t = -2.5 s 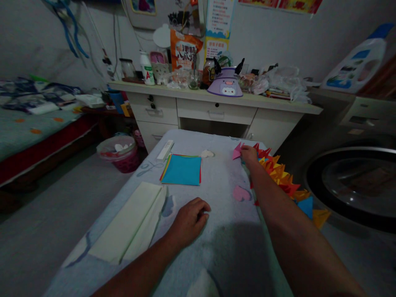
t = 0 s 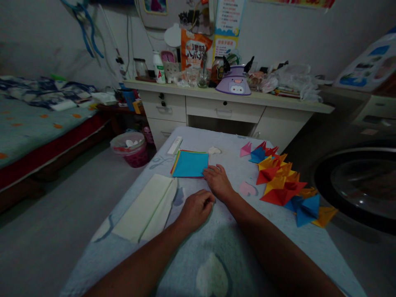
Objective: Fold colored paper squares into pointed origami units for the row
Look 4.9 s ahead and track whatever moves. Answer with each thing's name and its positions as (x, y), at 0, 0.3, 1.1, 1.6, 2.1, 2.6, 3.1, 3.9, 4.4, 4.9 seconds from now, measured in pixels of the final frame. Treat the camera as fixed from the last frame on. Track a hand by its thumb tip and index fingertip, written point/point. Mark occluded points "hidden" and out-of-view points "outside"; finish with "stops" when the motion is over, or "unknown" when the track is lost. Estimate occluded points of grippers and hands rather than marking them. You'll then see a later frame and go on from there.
blue paper square: (191, 164) (192, 165) (226, 152) (226, 204) (224, 202) (222, 199) (226, 205) (227, 198) (224, 195) (225, 200)
left hand: (210, 205)/(214, 206) (210, 204)/(214, 206) (210, 196)/(210, 194) (211, 192)/(205, 178) (204, 195)/(208, 186) (205, 193)/(208, 188) (199, 213)/(218, 199) (214, 201)/(214, 200) (211, 198)/(207, 195) (213, 199)/(206, 179)
right hand: (205, 177)/(201, 176) (205, 176)/(205, 179) (239, 161)/(240, 162) (252, 196)/(252, 197) (244, 212)/(234, 187) (239, 220)/(224, 199) (241, 216)/(232, 205) (243, 211)/(252, 183) (242, 209)/(247, 185) (242, 212)/(242, 187)

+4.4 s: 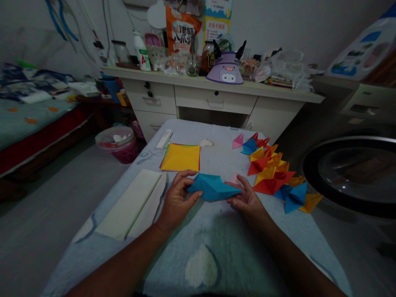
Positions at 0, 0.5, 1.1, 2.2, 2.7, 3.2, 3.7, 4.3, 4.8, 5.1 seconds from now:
blue paper square: (213, 188) (214, 193) (214, 200) (215, 198) stops
left hand: (201, 191)/(197, 188) (202, 192)/(195, 173) (203, 194)/(201, 184) (202, 188)/(199, 192) stops
right hand: (232, 200)/(239, 176) (232, 203)/(234, 179) (230, 203)/(233, 206) (235, 196)/(236, 201) (236, 195)/(238, 199) (238, 194)/(240, 200) (239, 194)/(241, 197) (238, 192)/(240, 196) (236, 191)/(237, 191) (233, 191)/(237, 188)

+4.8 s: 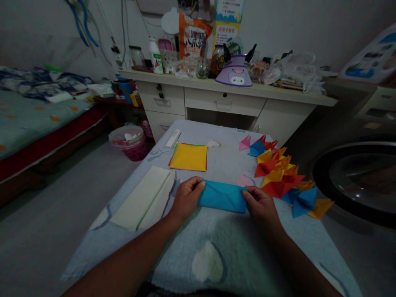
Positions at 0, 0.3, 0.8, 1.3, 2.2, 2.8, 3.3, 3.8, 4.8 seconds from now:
left hand: (205, 182)/(205, 189) (204, 186)/(204, 190) (204, 188)/(204, 185) (211, 202)/(215, 196) (211, 219)/(212, 202) (207, 208)/(216, 200) (208, 208)/(216, 200) (210, 213)/(210, 212) (202, 212)/(199, 216)
right hand: (242, 191)/(243, 192) (239, 191)/(243, 189) (237, 193)/(235, 193) (231, 202)/(221, 192) (209, 221)/(214, 195) (216, 221)/(223, 194) (217, 221)/(225, 193) (211, 232)/(214, 200) (232, 199)/(233, 183)

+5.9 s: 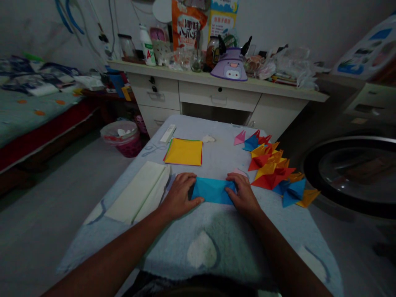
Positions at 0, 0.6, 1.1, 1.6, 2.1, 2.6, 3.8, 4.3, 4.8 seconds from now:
blue paper square: (213, 191) (214, 185) (218, 204) (218, 200) (210, 194) (212, 181) (212, 186) stops
left hand: (203, 199)/(198, 184) (196, 189)/(198, 188) (197, 187)/(199, 179) (200, 195)/(202, 192) (194, 187)/(197, 185) (190, 187)/(198, 183) (199, 186)/(196, 175) (197, 185)/(194, 184) (198, 188)/(200, 179)
right hand: (228, 188)/(225, 180) (233, 191)/(227, 191) (239, 191)/(233, 196) (235, 189)/(230, 189) (229, 198)/(221, 196) (231, 191)/(229, 190) (230, 185)/(228, 186) (228, 186)/(232, 184) (229, 188)/(234, 177)

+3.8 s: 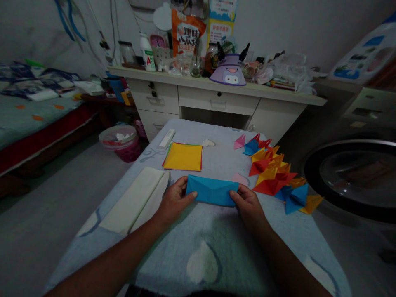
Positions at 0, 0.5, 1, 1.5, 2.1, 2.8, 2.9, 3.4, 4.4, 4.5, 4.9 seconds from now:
blue paper square: (212, 191) (212, 193) (213, 194) (215, 196) (211, 194) (212, 195) (212, 195) (212, 195) (213, 195) (214, 195) (206, 179)
left hand: (199, 192)/(196, 180) (196, 191)/(194, 190) (198, 194)/(199, 185) (199, 199)/(206, 197) (202, 205)/(209, 208) (187, 215)/(192, 213) (185, 215)/(191, 213) (186, 210)/(188, 213) (196, 191)/(196, 172) (197, 191)/(197, 178) (195, 190)/(198, 190)
right hand: (231, 191)/(228, 192) (229, 192)/(232, 190) (229, 194)/(234, 182) (229, 194)/(230, 186) (212, 201)/(219, 193) (228, 202)/(236, 186) (230, 202)/(238, 185) (234, 201)/(237, 184) (243, 195)/(237, 188) (244, 194)/(238, 187) (240, 193)/(242, 176)

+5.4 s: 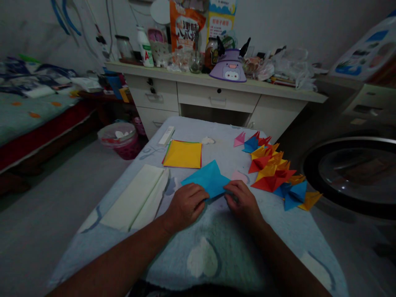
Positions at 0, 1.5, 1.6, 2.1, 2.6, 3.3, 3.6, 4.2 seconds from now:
blue paper square: (208, 180) (213, 190) (214, 192) (212, 191) (212, 193) (213, 187) stops
left hand: (204, 200)/(208, 200) (201, 200)/(204, 202) (199, 199)/(203, 202) (197, 206)/(204, 202) (196, 203)/(202, 201) (199, 194)/(194, 196) (199, 188)/(193, 191) (199, 191)/(191, 192)
right hand: (228, 194)/(223, 189) (233, 201)/(223, 197) (233, 201)/(223, 192) (231, 203)/(225, 201) (231, 207)/(223, 205) (226, 198)/(226, 201) (227, 193)/(228, 196) (226, 194)/(231, 197)

